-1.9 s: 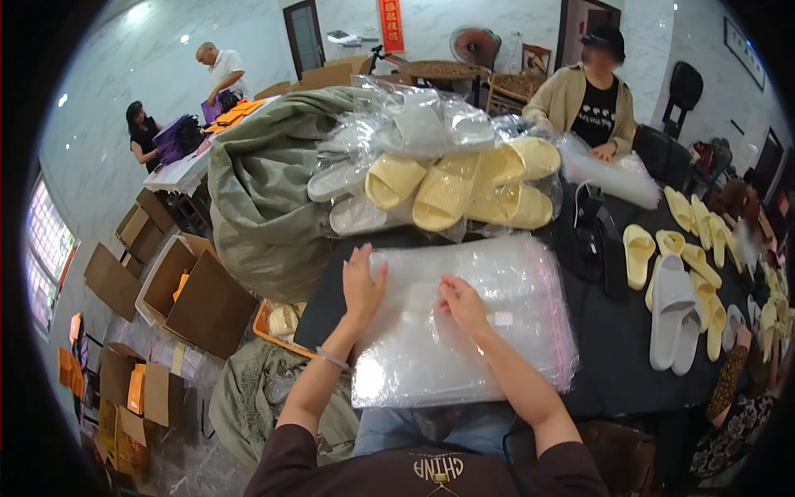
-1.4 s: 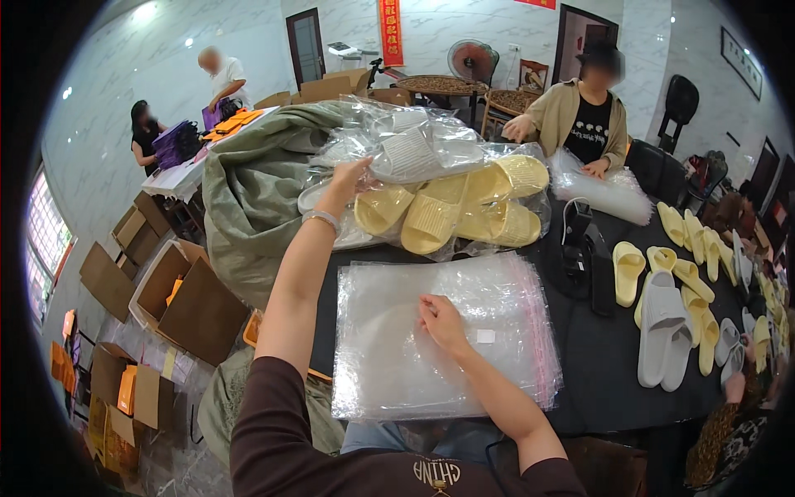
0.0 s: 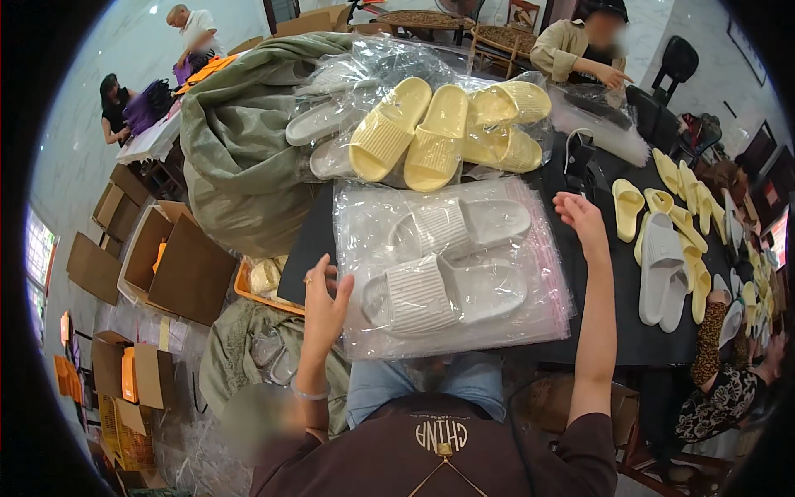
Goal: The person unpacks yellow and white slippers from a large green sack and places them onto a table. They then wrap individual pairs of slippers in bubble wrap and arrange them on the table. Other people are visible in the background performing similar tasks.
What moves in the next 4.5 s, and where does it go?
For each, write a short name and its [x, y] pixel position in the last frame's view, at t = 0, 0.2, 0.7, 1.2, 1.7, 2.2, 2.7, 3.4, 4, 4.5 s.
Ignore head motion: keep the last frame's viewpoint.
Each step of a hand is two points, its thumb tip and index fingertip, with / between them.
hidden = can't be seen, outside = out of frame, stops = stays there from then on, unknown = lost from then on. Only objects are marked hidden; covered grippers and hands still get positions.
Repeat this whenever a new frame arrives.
pair of light gray slippers: [451, 262] [451, 262] [451, 262] [451, 262] [458, 248] [613, 213] [522, 213] [459, 260] [482, 254] [500, 244]
left hand: [351, 280]/[330, 257] [352, 263]/[332, 244] [343, 266]/[336, 257] [346, 268]/[338, 259] [345, 269]/[339, 261] [354, 272]/[337, 250] [391, 305]/[379, 271] [396, 305]/[376, 271] [396, 241]/[382, 212] unknown
right hand: [565, 198]/[557, 195] [541, 222]/[534, 220] [512, 208]/[514, 208] [484, 262]/[480, 235] [452, 257]/[463, 238] [613, 206]/[626, 192] [545, 190]/[540, 174] [462, 248]/[473, 242] [480, 237]/[495, 229] [501, 225]/[512, 226]

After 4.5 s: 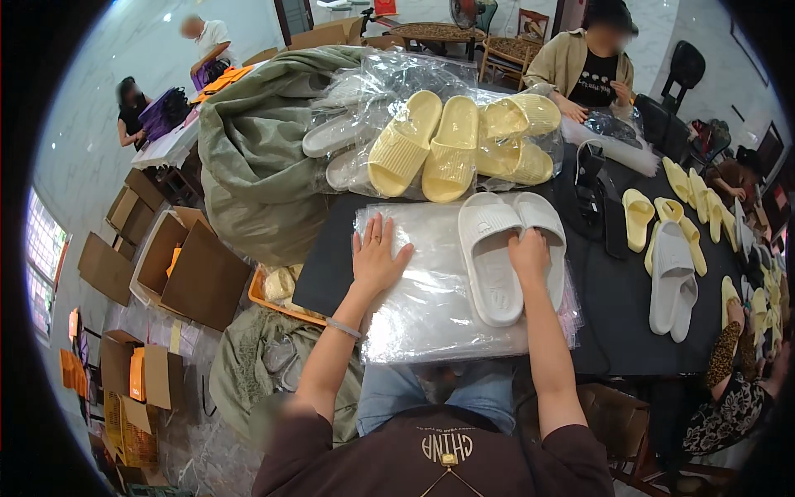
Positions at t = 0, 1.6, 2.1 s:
pair of light gray slippers: [512, 255] [450, 279] [506, 276]
right hand: [513, 237]/[524, 237] [450, 271]/[459, 260] [508, 263]/[522, 254]

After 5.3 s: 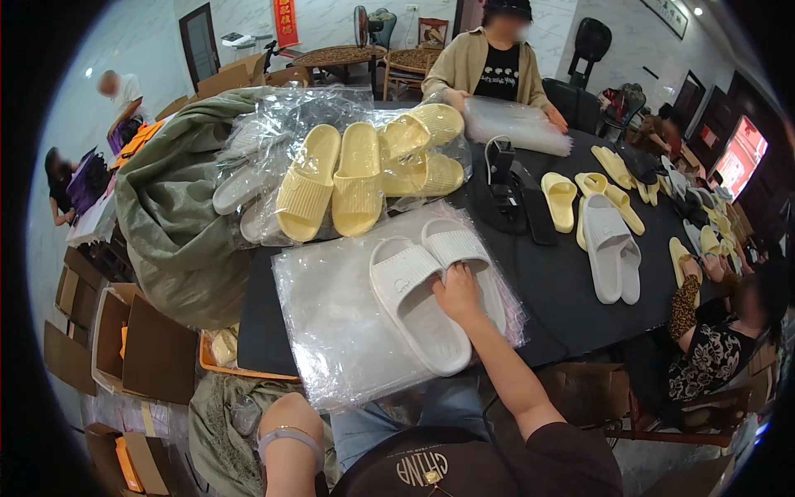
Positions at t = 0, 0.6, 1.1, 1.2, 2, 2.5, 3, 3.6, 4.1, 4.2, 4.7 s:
pair of light gray slippers: [437, 291] [436, 290] [436, 290] [436, 291] [437, 291] [438, 291] [435, 294] [435, 279] [359, 334] [382, 328] [434, 292]
right hand: [436, 282]/[447, 266] [433, 282]/[443, 266] [434, 283]/[446, 270] [433, 283]/[444, 268] [433, 282]/[444, 266] [434, 282]/[445, 266] [437, 279]/[448, 266] [447, 266]/[446, 251] [370, 313]/[364, 297] [394, 306]/[389, 290] [437, 277]/[445, 260]

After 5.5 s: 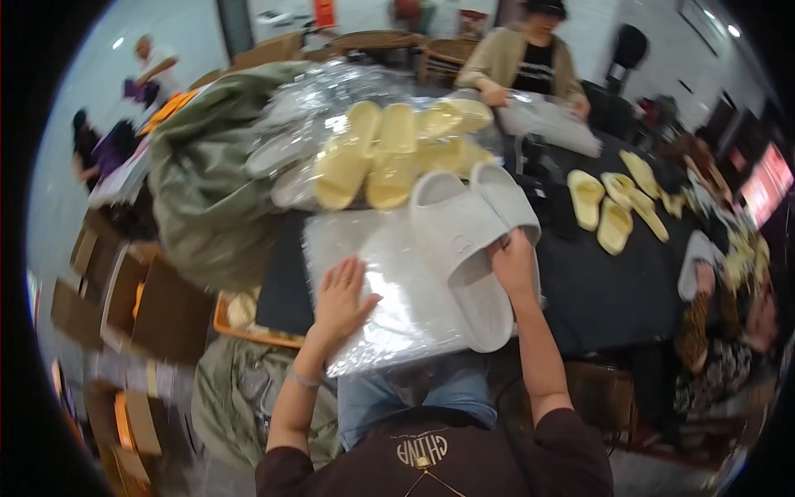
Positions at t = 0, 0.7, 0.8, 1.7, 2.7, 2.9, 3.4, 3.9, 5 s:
pair of light gray slippers: [478, 248] [621, 298] [619, 285] [628, 289] stops
pair of yellow slippers: [369, 155] [369, 155] [369, 155] [367, 156] [426, 136] [453, 221] [424, 284] [424, 284] [410, 266]
clear plastic bag: [370, 149] [370, 149] [370, 149] [367, 149] [436, 133] [470, 213] [436, 282] [435, 282] [410, 275]
left hand: [380, 296]/[364, 261] [374, 300]/[357, 266] [374, 299]/[358, 265] [340, 197]/[331, 209] [321, 133]/[344, 125] [348, 197]/[367, 195] [346, 268]/[336, 256] [356, 287]/[341, 259] [349, 344]/[341, 353]
right hand: [495, 238]/[503, 221] [620, 281]/[626, 282] [628, 276]/[633, 275] [497, 262]/[495, 253] [497, 245]/[489, 234] [542, 239]/[516, 222] [569, 250]/[561, 238] [538, 267]/[526, 262] [419, 268]/[414, 253]

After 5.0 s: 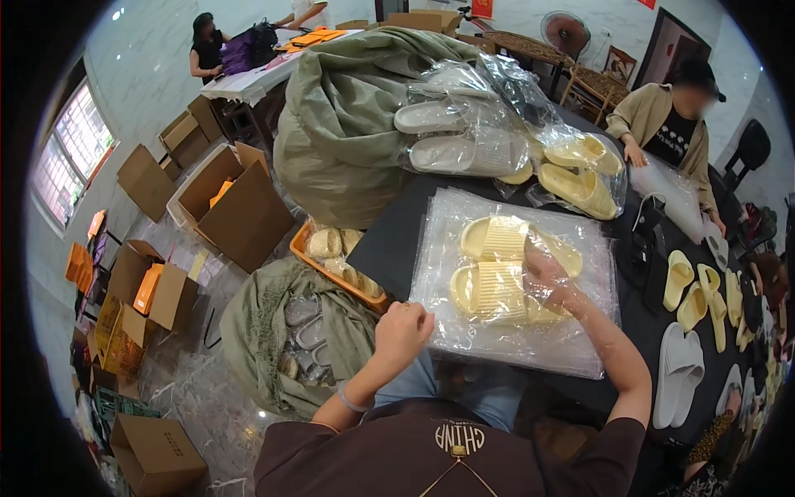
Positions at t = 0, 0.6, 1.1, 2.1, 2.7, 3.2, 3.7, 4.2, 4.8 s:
pair of yellow slippers: [517, 271] [530, 277] [677, 268] [486, 278] [508, 271] [502, 258] [586, 284] [585, 263] [555, 300]
left hand: [433, 316]/[422, 321] [472, 303]/[462, 265] [476, 311]/[465, 268] [459, 203]/[449, 206] [453, 229]/[462, 211] [473, 232]/[479, 210] [477, 240]/[463, 207] [482, 306]/[477, 269] [483, 308]/[480, 269]
right hand: [524, 277]/[524, 261] [533, 280]/[528, 267] [684, 280]/[690, 263] [491, 269]/[505, 267] [513, 257]/[523, 258] [502, 236]/[514, 242] [594, 263]/[601, 275] [587, 250]/[594, 261] [560, 289]/[568, 296]

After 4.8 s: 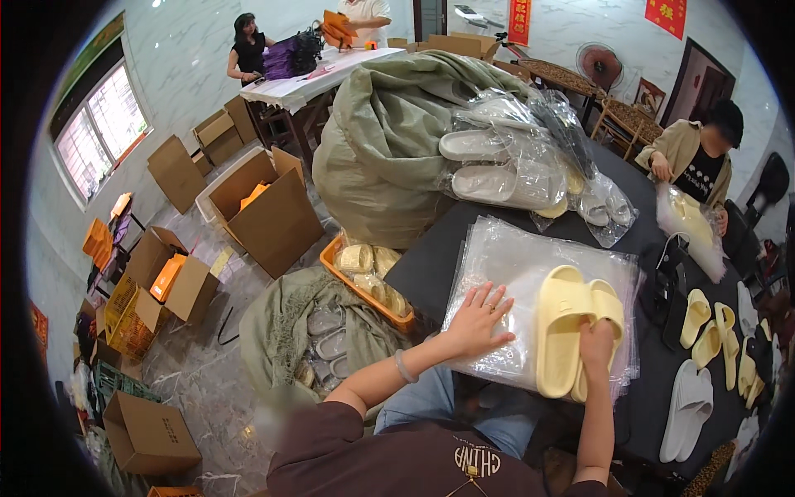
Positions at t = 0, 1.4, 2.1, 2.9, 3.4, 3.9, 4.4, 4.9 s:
pair of yellow slippers: [579, 332] [577, 324] [573, 317] [595, 287] [593, 289] [595, 291] [661, 276] [714, 358]
left hand: [512, 335]/[511, 298] [509, 336]/[508, 298] [513, 336]/[510, 297] [517, 324]/[513, 293] [524, 297]/[518, 267] unknown
right hand: [584, 322]/[591, 328] [583, 325]/[588, 330] [581, 307]/[587, 304] [604, 272]/[613, 280] [604, 274]/[612, 282] [606, 273]/[615, 280] [673, 260]/[667, 264] [728, 356]/[729, 353]

